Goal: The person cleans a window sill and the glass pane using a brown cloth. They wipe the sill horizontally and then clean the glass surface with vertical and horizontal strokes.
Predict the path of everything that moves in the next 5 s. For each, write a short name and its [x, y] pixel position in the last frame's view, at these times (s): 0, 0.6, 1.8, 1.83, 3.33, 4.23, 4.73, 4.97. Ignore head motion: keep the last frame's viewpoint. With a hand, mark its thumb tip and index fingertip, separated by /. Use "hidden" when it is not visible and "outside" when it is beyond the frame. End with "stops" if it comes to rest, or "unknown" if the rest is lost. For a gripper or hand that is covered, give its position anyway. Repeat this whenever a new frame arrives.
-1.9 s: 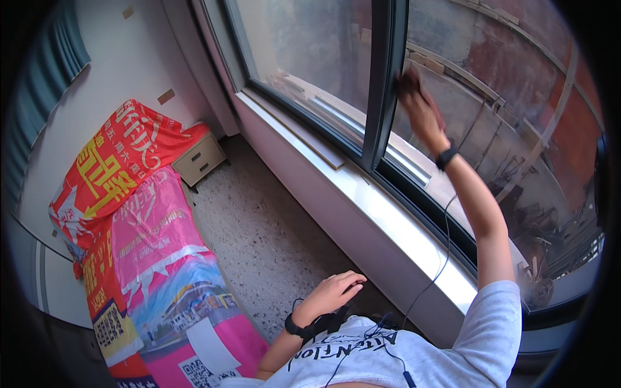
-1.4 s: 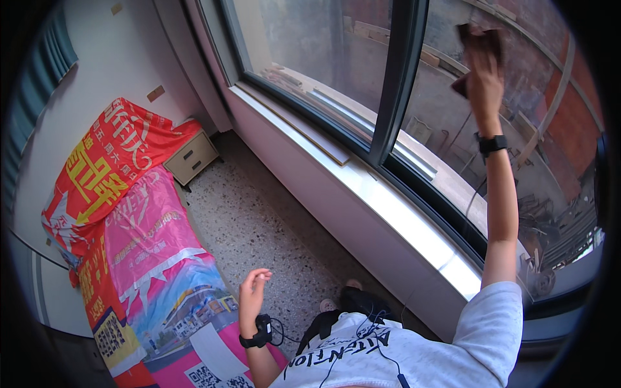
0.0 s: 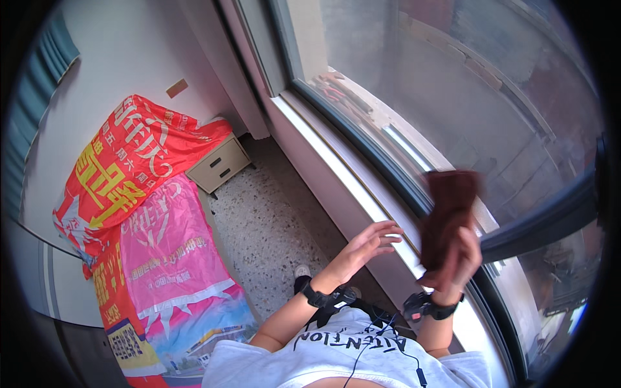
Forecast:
brown cloth: [448, 215] [253, 186] [254, 121] [252, 119] [344, 310] outside hidden hidden
left hand: [373, 239]/[393, 226] [255, 180]/[260, 175] [239, 107]/[241, 104] [237, 107]/[240, 104] [92, 224]/[100, 223] [436, 275]/[433, 278] [507, 287]/[501, 290] [533, 282]/[528, 283]
right hand: [464, 235]/[467, 212] [268, 198]/[267, 191] [261, 117]/[259, 115] [258, 117]/[256, 114] [356, 325]/[361, 299] outside unknown

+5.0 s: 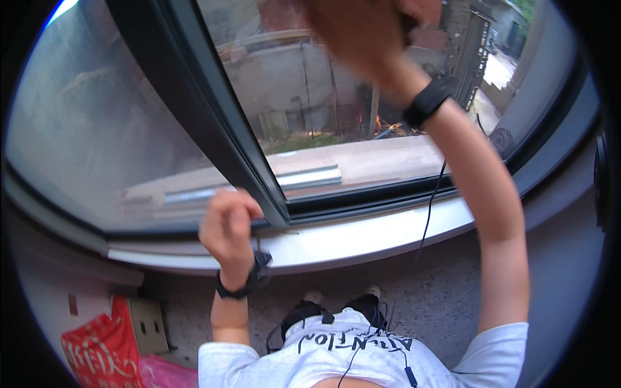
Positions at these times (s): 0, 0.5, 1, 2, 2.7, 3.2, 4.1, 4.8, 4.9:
brown cloth: [400, 19] [441, 76] [495, 32] hidden outside hidden [385, 3] hidden hidden
left hand: [230, 209]/[242, 210] outside unknown
right hand: [314, 15]/outside [443, 90]/[425, 93] [467, 32]/[473, 8] unknown

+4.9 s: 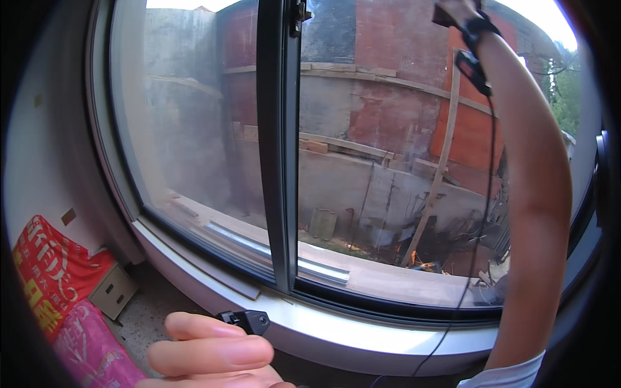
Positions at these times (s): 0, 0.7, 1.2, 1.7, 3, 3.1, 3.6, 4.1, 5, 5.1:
brown cloth: [446, 12] [343, 51] [349, 37] [410, 72] [451, 255] [466, 249] [563, 221] [448, 278] [522, 229] [504, 249]
left hand: [285, 375]/outside [401, 282]/[428, 266] [397, 296]/[408, 277] [374, 189]/[385, 157] [388, 151]/[378, 118] [414, 151]/[409, 117] [487, 203]/[492, 177] [481, 202]/[487, 178] stops
right hand: outside [327, 69]/[308, 38] [330, 51]/[309, 35] [410, 97]/[398, 77] [449, 268]/[435, 264] [469, 258]/[454, 254] [559, 220]/[569, 207] [446, 289]/[439, 283] [502, 243]/[513, 224] [493, 258]/[497, 244]

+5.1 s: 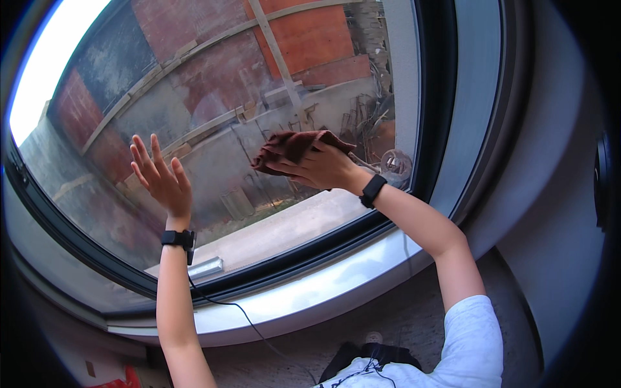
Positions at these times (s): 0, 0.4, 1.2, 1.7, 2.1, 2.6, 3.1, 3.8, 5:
brown cloth: [296, 151] [403, 96] [390, 50] [376, 85] [421, 225] [310, 290] [387, 255] [269, 308] [369, 223]
right hand: [292, 171]/[271, 158] [394, 94]/[409, 72] [373, 14]/outside [366, 92]/[362, 70] [428, 210]/[417, 200] [295, 309]/[292, 288] [396, 278]/[373, 257] [270, 323]/[250, 312] [365, 219]/[368, 215]

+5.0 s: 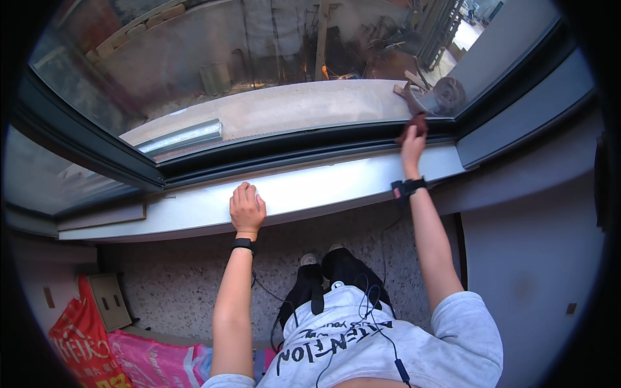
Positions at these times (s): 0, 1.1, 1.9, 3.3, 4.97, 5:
brown cloth: [413, 130] [364, 171] [380, 213] [376, 178] [372, 173] [363, 175]
right hand: [414, 124]/[414, 122] [384, 165]/[377, 152] [398, 193]/[376, 184] [360, 176]/[374, 157] [348, 172]/[380, 161] [339, 174]/[372, 163]

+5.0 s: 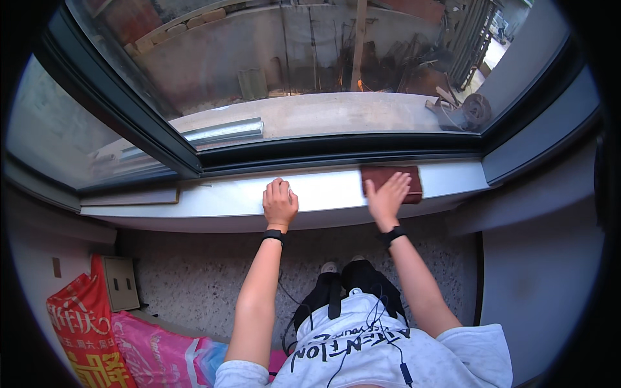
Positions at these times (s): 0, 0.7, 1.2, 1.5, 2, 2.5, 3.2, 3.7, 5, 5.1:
brown cloth: [391, 183] [438, 177] [370, 184] [359, 189] [425, 186] [341, 197] [399, 190] [399, 190] [449, 180] [466, 178]
left hand: [289, 191]/[287, 185] [286, 190]/[284, 185] [286, 191]/[285, 185] [284, 188]/[282, 184] [286, 189]/[284, 184] [285, 188]/[284, 183] [287, 189]/[285, 184] [288, 189]/[286, 185] [274, 193]/[271, 185] [279, 213]/[271, 205]
right hand: [369, 181]/[400, 172] [423, 174]/[446, 166] [347, 189]/[374, 172] [339, 202]/[360, 175] [413, 209]/[424, 177] [316, 225]/[318, 193] [384, 214]/[381, 183] [383, 210]/[390, 177] [441, 200]/[439, 172] [458, 198]/[457, 170]

